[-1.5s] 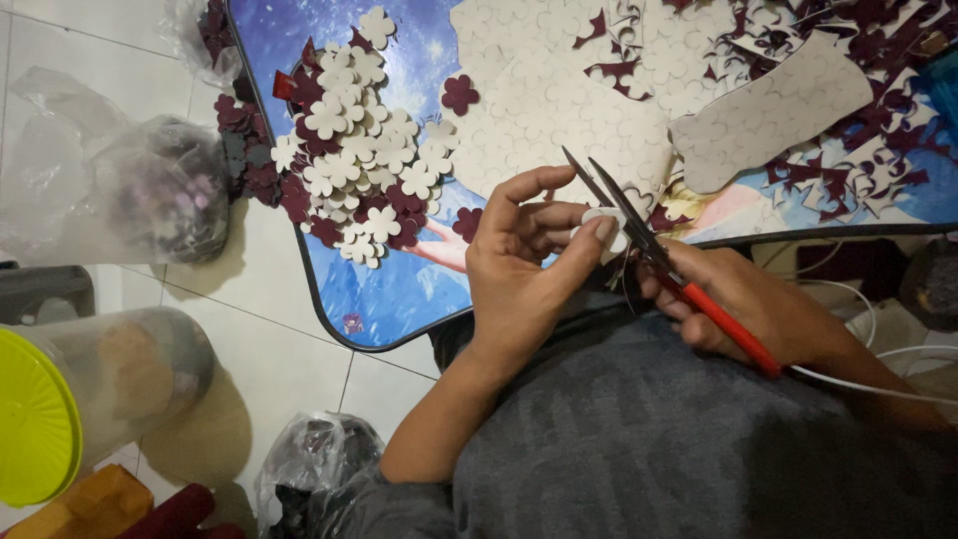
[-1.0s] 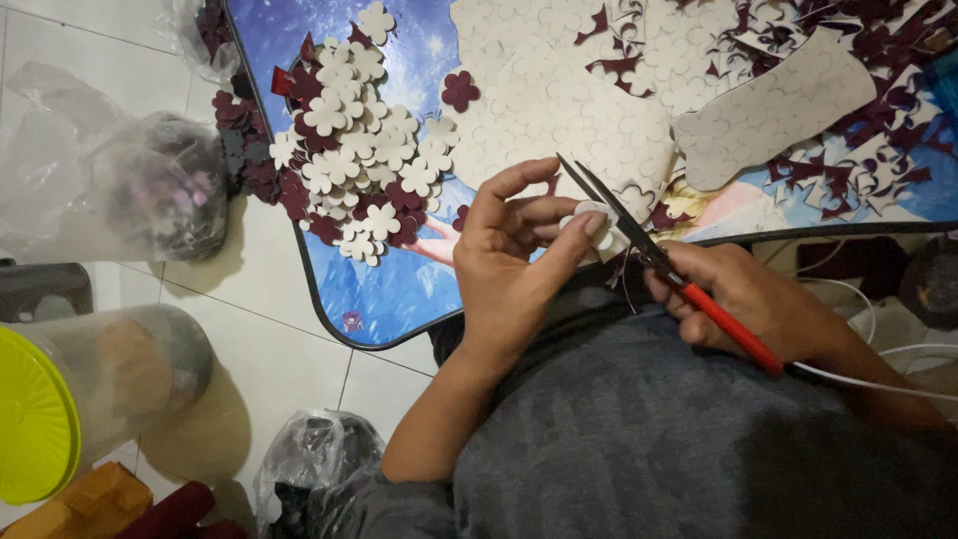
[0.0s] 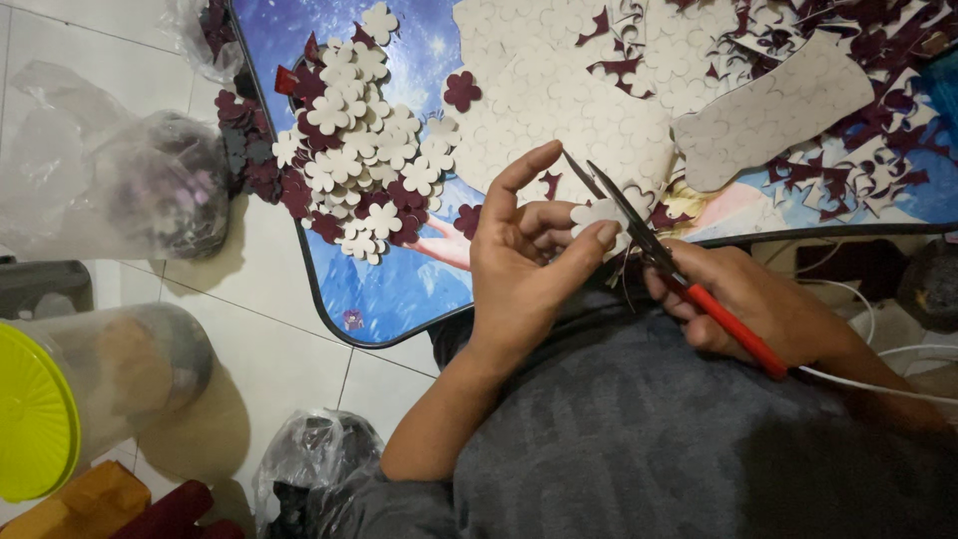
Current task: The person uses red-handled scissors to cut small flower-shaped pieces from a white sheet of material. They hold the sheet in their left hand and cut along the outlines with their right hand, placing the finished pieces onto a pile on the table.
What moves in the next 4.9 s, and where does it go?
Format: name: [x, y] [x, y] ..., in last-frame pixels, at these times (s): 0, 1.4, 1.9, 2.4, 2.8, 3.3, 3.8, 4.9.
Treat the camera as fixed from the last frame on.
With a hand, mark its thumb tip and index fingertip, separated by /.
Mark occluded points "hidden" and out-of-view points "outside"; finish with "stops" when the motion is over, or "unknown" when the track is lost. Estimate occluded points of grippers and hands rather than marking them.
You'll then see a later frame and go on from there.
white flower cutout: [600, 223] [582, 216] [612, 224] [625, 222] [623, 217] [627, 224] [621, 227] [593, 228]
left hand: [604, 238]/[553, 154] [563, 213]/[511, 146] [604, 231]/[566, 189] [622, 234]/[612, 220] [626, 230]/[611, 225] [626, 233]/[610, 205] [616, 236]/[606, 205] [579, 228]/[573, 203]
right hand: [694, 333]/[656, 297] [683, 339]/[679, 315] [706, 326]/[629, 280] [707, 312]/[618, 269] [685, 310]/[641, 290] [702, 313]/[618, 256] [697, 315]/[643, 289] [694, 321]/[659, 303]

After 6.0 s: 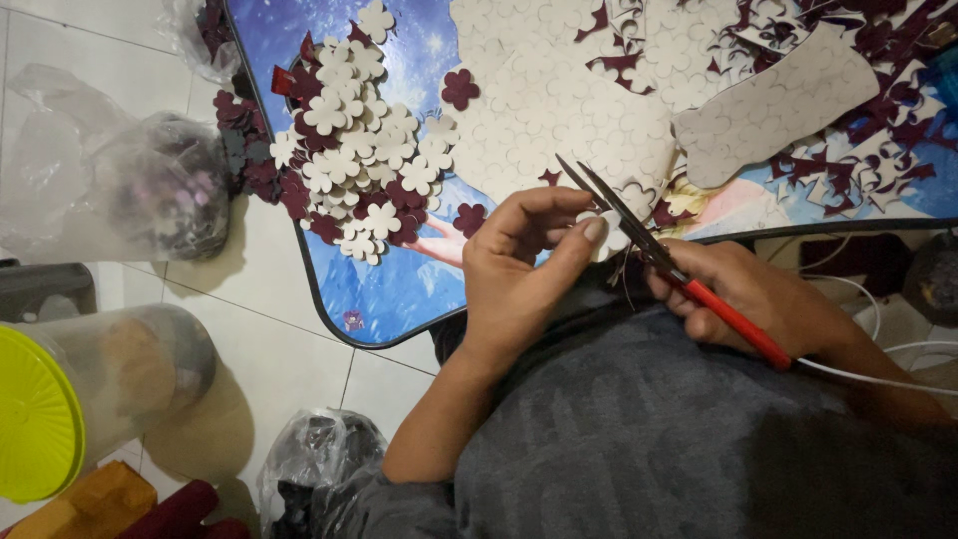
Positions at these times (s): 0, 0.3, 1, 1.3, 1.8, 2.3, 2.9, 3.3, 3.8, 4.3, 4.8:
red-handled scissors: [672, 273] [673, 274] [676, 275] [677, 260] [686, 244] [676, 267] [672, 272] [671, 272] [681, 246] [690, 215] [765, 195]
white flower cutout: [602, 232] [599, 231] [582, 226] [576, 221] [573, 200] [601, 228] [605, 233] [604, 233] [581, 213] [445, 147] [442, 149]
left hand: [592, 230]/[584, 201] [587, 229]/[572, 198] [568, 222]/[548, 189] [559, 219]/[541, 188] [557, 212]/[540, 173] [584, 232]/[585, 197] [589, 238]/[590, 210] [586, 237]/[591, 209] [571, 231]/[563, 187] [449, 179]/[424, 140] [629, 209]/[630, 174]
right hand: [695, 326]/[662, 301] [692, 327]/[672, 306] [694, 332]/[675, 304] [689, 309]/[683, 302] [691, 284]/[676, 281] [690, 320]/[655, 296] [689, 325]/[653, 295] [680, 322]/[663, 301] [698, 280]/[679, 287] [750, 238]/[690, 269] [799, 238]/[716, 246]

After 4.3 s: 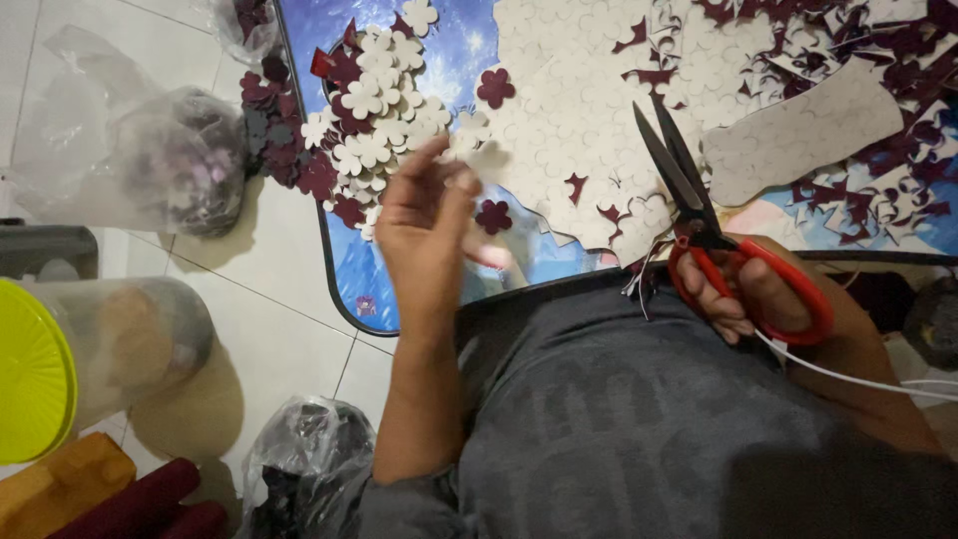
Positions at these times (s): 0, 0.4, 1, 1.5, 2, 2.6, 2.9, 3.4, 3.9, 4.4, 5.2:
red-handled scissors: [700, 235] [777, 221] [783, 243] [716, 272] [707, 258] [701, 262] [699, 261] [692, 254] [701, 255] [700, 257] [697, 269]
white strip with flower outlines: [801, 133] [801, 133] [746, 142] [638, 84] [674, 133] [672, 129] [671, 125] [680, 127] [709, 139] [723, 132] [705, 114]
left hand: [469, 177]/[448, 136] [643, 223]/[647, 188] [708, 152]/[705, 130] [599, 117]/[563, 33] [629, 168]/[577, 98] [630, 170]/[590, 111] [629, 172]/[588, 111] [643, 179]/[637, 142] [669, 208]/[661, 158] [650, 212]/[642, 157] [638, 213]/[632, 164]
right hand: [759, 262]/[695, 289] [809, 264]/[724, 267] [786, 222]/[730, 264] [702, 333]/[697, 296] [712, 313]/[664, 271] [715, 308]/[676, 288] [710, 309]/[684, 298] [698, 305]/[663, 289] [727, 301]/[663, 284] [706, 299]/[674, 296] [708, 314]/[659, 286]

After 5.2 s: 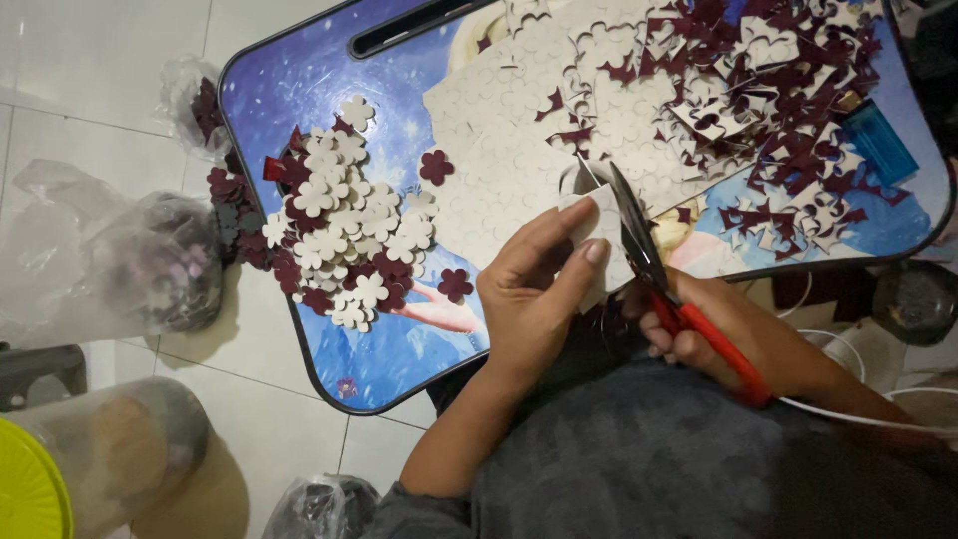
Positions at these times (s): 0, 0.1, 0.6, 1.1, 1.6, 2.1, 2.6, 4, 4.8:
small white sheet piece: [603, 240] [603, 242] [615, 250] [614, 250] [602, 250] [622, 259] [612, 253] [649, 278] [658, 273]
left hand: [596, 251]/[582, 207] [596, 258]/[584, 214] [611, 271]/[598, 226] [611, 269]/[600, 222] [589, 265]/[587, 234] [601, 279]/[610, 254] [596, 269]/[606, 240] [633, 273]/[616, 233] [640, 262]/[626, 266]
right hand: [678, 338]/[635, 312] [675, 341]/[628, 309] [679, 350]/[628, 293] [684, 348]/[640, 316] [690, 355]/[665, 333] [704, 354]/[635, 310] [698, 359]/[658, 325] [716, 357]/[633, 319] [703, 351]/[657, 338]

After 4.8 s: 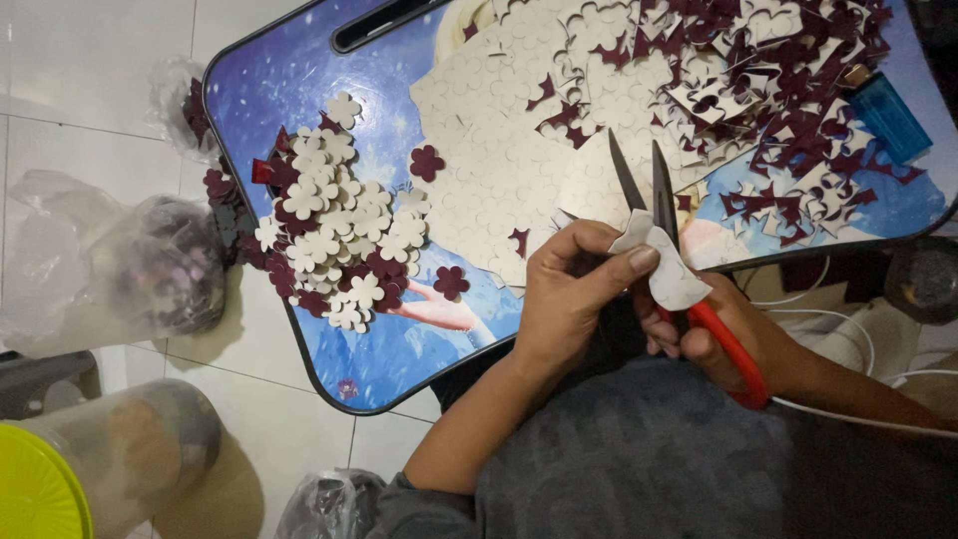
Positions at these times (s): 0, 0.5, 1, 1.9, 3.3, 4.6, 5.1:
small white sheet piece: [660, 262] [653, 255] [658, 265] [607, 268] [595, 252] [580, 248] [569, 228]
left hand: [641, 251]/[627, 255] [631, 241]/[625, 226] [639, 255]/[629, 231] [600, 245]/[589, 216] [618, 254]/[575, 181] [619, 253]/[543, 160] [599, 246]/[518, 150]
right hand: [707, 341]/[662, 327] [697, 343]/[663, 323] [706, 348]/[663, 323] [709, 346]/[674, 329] [711, 357]/[671, 322] [712, 354]/[665, 319] [707, 354]/[689, 333]

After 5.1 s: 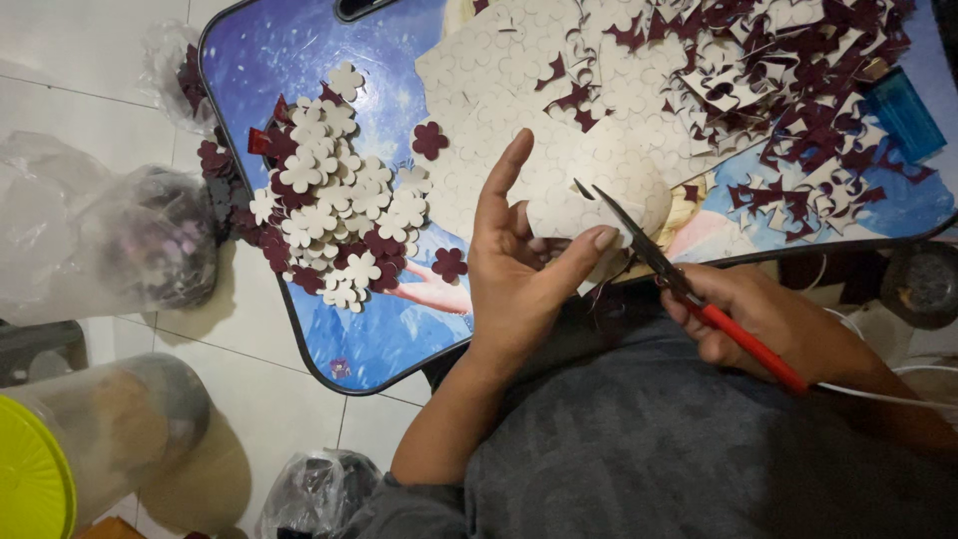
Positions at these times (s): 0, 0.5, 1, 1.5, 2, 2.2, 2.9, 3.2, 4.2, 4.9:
small white sheet piece: [572, 216] [573, 204] [571, 199] [608, 237] [648, 248] [648, 250] [648, 265] [642, 266] [582, 258] [596, 215]
left hand: [602, 235]/[523, 133] [588, 232]/[502, 137] [589, 224]/[511, 135] [636, 240]/[612, 225] [629, 237]/[628, 230] [631, 239]/[629, 234] [646, 256]/[634, 226] [640, 256]/[626, 222] [594, 243]/[583, 215] [623, 240]/[568, 158]
right hand: [703, 349]/[685, 328] [701, 357]/[694, 332] [686, 355]/[685, 325] [710, 335]/[653, 304] [715, 337]/[671, 316] [712, 341]/[674, 312] [721, 341]/[655, 288] [724, 344]/[654, 301] [715, 348]/[700, 327] [707, 339]/[667, 304]

